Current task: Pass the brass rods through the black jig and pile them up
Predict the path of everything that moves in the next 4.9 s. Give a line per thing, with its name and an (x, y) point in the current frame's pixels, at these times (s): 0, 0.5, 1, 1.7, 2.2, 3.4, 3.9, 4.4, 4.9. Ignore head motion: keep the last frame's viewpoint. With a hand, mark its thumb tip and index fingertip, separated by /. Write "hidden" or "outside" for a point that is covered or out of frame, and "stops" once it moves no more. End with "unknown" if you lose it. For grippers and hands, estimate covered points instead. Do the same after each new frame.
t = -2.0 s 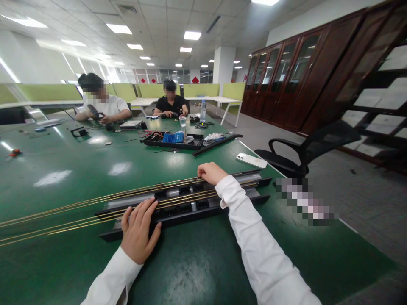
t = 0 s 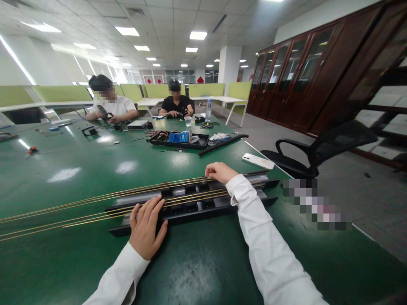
right hand: (211, 175)/(206, 177) (212, 175)/(207, 177) (212, 175)/(208, 177) (213, 175)/(208, 177) (218, 175)/(214, 176) (222, 168)/(220, 168) (211, 175)/(205, 178) (209, 175)/(205, 177) (207, 176)/(206, 178)

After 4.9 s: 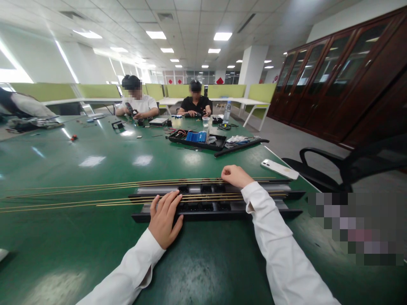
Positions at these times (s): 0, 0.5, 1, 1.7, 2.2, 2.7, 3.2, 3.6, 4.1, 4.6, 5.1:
long thin brass rod: (151, 181) (152, 180) (153, 181) (154, 181) (158, 180) (159, 180) (160, 180) (161, 180) (163, 180) (170, 181) (173, 180)
right hand: (224, 177)/(223, 179) (224, 177)/(224, 179) (225, 176)/(225, 179) (230, 177)/(229, 179) (236, 176)/(236, 179) (239, 170)/(238, 172) (226, 177)/(222, 179) (227, 178)/(223, 179) (227, 178)/(223, 179) (232, 178)/(229, 178) (234, 178)/(231, 178)

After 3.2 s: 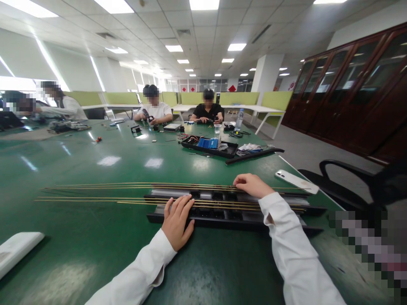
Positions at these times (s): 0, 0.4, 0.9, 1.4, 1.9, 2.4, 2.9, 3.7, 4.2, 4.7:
long thin brass rod: (175, 184) (175, 183) (177, 184) (183, 185) (186, 185) (189, 185) (194, 185) (197, 185) (198, 185) (201, 185)
right hand: (238, 185)/(234, 187) (239, 186)/(234, 187) (239, 187)/(235, 187) (244, 187)/(241, 187) (246, 187)/(243, 187) (249, 187)/(246, 187) (254, 187)/(251, 186) (257, 187)/(254, 186) (260, 187)/(257, 186) (262, 188)/(260, 186)

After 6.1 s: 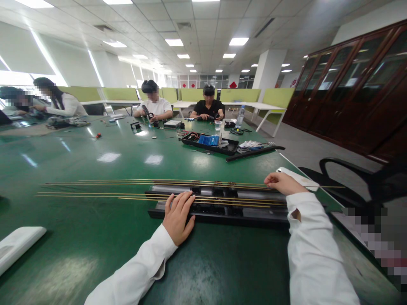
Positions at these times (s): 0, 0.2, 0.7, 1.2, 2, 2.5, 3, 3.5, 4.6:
long thin brass rod: (205, 182) (205, 182) (207, 182) (208, 183) (208, 182) (210, 182) (211, 181) (215, 182) (223, 183)
right hand: (269, 185)/(266, 184) (270, 185)/(266, 184) (272, 185)/(268, 185) (276, 185)/(272, 184) (246, 181)/(243, 182) (241, 182)/(237, 183) (241, 182)/(237, 182) (246, 183)/(242, 182) (254, 184)/(250, 183)

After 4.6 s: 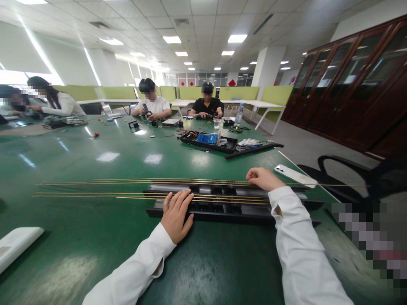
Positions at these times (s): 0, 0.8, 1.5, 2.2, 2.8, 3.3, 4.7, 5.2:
long thin brass rod: (220, 180) (224, 181) (228, 181) (230, 181) (232, 182) (235, 181) (241, 182) (245, 182)
right hand: (251, 181)/(247, 180) (255, 181)/(252, 180) (260, 182)/(257, 181) (255, 177)/(254, 178) (239, 180)/(238, 182) (243, 180)/(240, 182) (249, 182)/(248, 182) (253, 182)/(252, 182)

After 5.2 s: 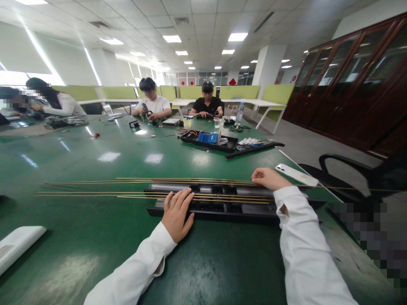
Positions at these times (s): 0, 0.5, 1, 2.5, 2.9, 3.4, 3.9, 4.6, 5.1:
long thin brass rod: (246, 181) (248, 181) (249, 182) (256, 182) (258, 181) (260, 182) (262, 182) (267, 183) (270, 184)
right hand: (254, 180)/(253, 180) (256, 181)/(255, 181) (256, 179)/(256, 181) (245, 180)/(241, 180) (247, 181)/(243, 180) (249, 181)/(246, 181) (251, 180)/(248, 181) (256, 180)/(254, 181) (260, 181)/(258, 181)

